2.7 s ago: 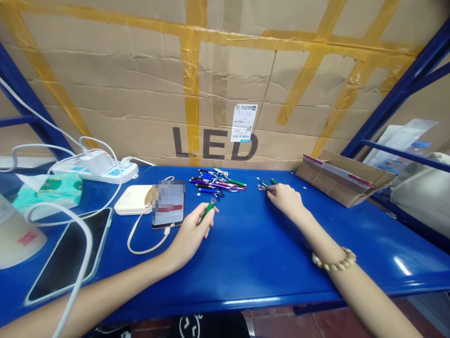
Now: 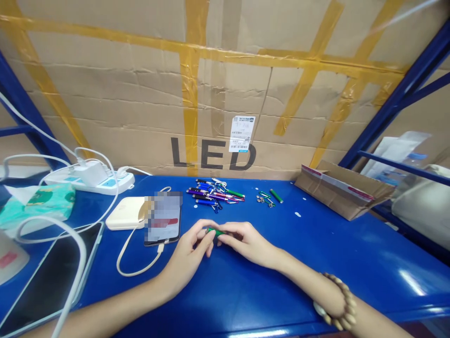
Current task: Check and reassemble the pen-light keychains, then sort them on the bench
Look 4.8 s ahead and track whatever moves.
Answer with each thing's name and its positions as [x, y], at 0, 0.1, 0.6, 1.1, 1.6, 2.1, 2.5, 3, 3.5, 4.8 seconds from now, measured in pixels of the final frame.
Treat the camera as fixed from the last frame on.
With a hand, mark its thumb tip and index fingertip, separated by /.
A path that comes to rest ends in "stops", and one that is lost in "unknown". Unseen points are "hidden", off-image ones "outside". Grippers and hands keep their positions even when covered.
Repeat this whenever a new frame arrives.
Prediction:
green pen-light: [214, 232] [220, 224] [269, 193] [280, 189] [281, 188] [283, 198] stops
blue pen-light: [205, 202] [205, 202] [205, 202] [205, 202] [205, 202] [205, 202] [212, 201] [220, 201] [229, 200] [223, 205]
left hand: [215, 230]/[218, 226] [214, 228]/[215, 220] [211, 232]/[214, 227] [212, 233]/[213, 230] [217, 235]/[218, 237] [225, 262]/[228, 259] [211, 224]/[212, 211] [224, 209]/[222, 205] [232, 210]/[239, 201] [233, 203]/[234, 210]
right hand: [218, 236]/[210, 238] [227, 222]/[218, 222] [270, 190]/[267, 195] [273, 186]/[272, 190] [287, 184]/[282, 188] [277, 197]/[278, 192] [276, 197]/[268, 195] [279, 191]/[272, 187] [235, 210]/[224, 200] [241, 203]/[229, 195]

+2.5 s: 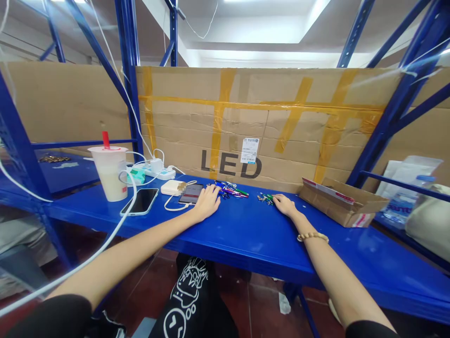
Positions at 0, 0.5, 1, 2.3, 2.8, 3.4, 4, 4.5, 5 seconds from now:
blue pen-light: [223, 192] [229, 193] [236, 193] [231, 196] [230, 194] [232, 194] [228, 194] [232, 195] [232, 196]
left hand: [219, 197]/[221, 191] [230, 196]/[230, 194] [233, 190]/[239, 186] [235, 186]/[236, 192] [234, 180]/[233, 188] [235, 184]/[234, 192] [234, 183]/[232, 189] [235, 184]/[232, 192] [235, 185]/[231, 194]
right hand: [274, 197]/[269, 197] [275, 191]/[271, 189] [234, 186]/[229, 183] [240, 187]/[234, 183] [235, 194]/[232, 185] [240, 189]/[236, 187] [240, 187]/[239, 196] [234, 194]/[232, 187] [235, 194]/[231, 190]

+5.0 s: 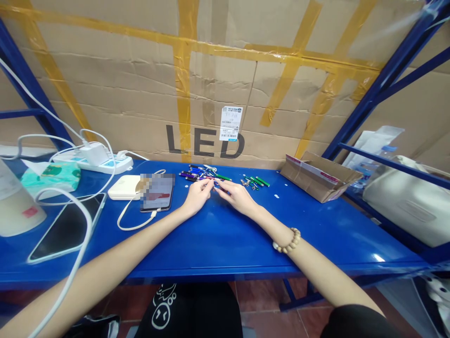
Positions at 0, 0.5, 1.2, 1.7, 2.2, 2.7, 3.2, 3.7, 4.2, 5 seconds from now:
left hand: [215, 180]/[212, 191] [215, 179]/[212, 191] [214, 178]/[212, 188] [217, 181]/[218, 186] [217, 182]/[219, 190] [216, 181]/[217, 190] [216, 182]/[219, 188] stops
right hand: [217, 190]/[211, 184] [217, 190]/[212, 185] [218, 186]/[214, 179] [218, 191]/[211, 182] [217, 194]/[212, 187] [217, 192]/[209, 184] [218, 189]/[211, 185] [220, 187]/[213, 180] [216, 192]/[213, 191] [220, 185]/[220, 195]

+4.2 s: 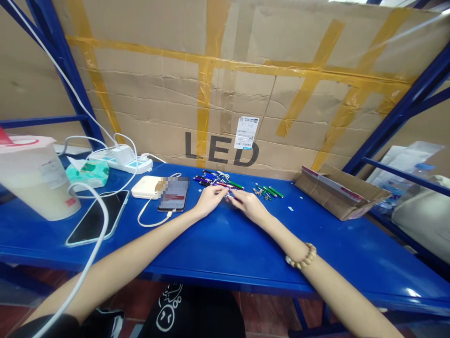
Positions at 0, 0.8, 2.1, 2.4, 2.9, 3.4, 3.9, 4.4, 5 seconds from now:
right hand: [230, 199]/[226, 197] [233, 191]/[233, 201] [232, 194]/[228, 182] [233, 193]/[228, 181] [231, 196]/[227, 184] [231, 197]/[226, 185] [231, 197]/[227, 190] [231, 197]/[228, 191] [233, 194]/[228, 186]

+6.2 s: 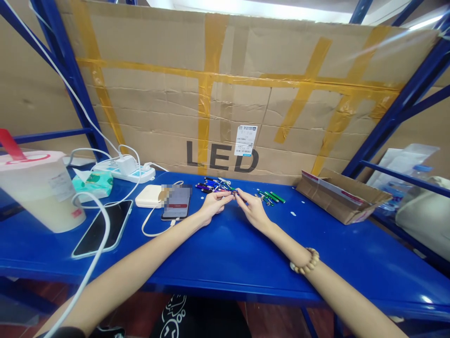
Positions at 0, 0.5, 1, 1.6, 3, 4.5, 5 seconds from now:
blue pen-light: [231, 194] [230, 196] [230, 195] [226, 197] [223, 200] [222, 204] [222, 203]
left hand: [237, 195]/[235, 193] [237, 198]/[234, 196] [238, 198]/[235, 197] [236, 195]/[236, 195] [239, 198]/[236, 198] [231, 193]/[235, 194] [228, 193]/[235, 194]
right hand: [237, 197]/[230, 191] [234, 196]/[228, 197] [235, 195]/[228, 194] [244, 189]/[239, 185] [265, 190]/[264, 189] [262, 184]/[264, 186] [285, 194]/[285, 193]

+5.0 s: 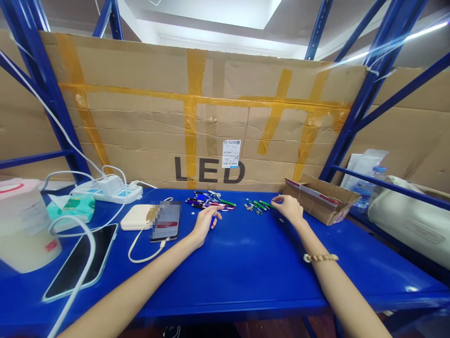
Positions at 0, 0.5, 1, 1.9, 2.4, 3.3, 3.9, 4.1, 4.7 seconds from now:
blue pen-light: [213, 218] [213, 219] [213, 219] [214, 219] [214, 220] [216, 221] [217, 222] [218, 221] [225, 214]
left hand: [218, 207]/[225, 207] [219, 208]/[225, 209] [218, 211]/[225, 211] [221, 210]/[223, 205] [222, 209]/[224, 205] [222, 207]/[224, 207] [225, 207]/[224, 208] [225, 207]/[224, 210] [228, 211]/[225, 207]
right hand: [272, 203]/[272, 201] [268, 209]/[271, 210] [269, 209]/[271, 210] [271, 206]/[271, 207] [270, 204]/[268, 203] [266, 207]/[263, 206] [268, 211]/[267, 208] [266, 209]/[266, 206] [227, 216]/[226, 220]

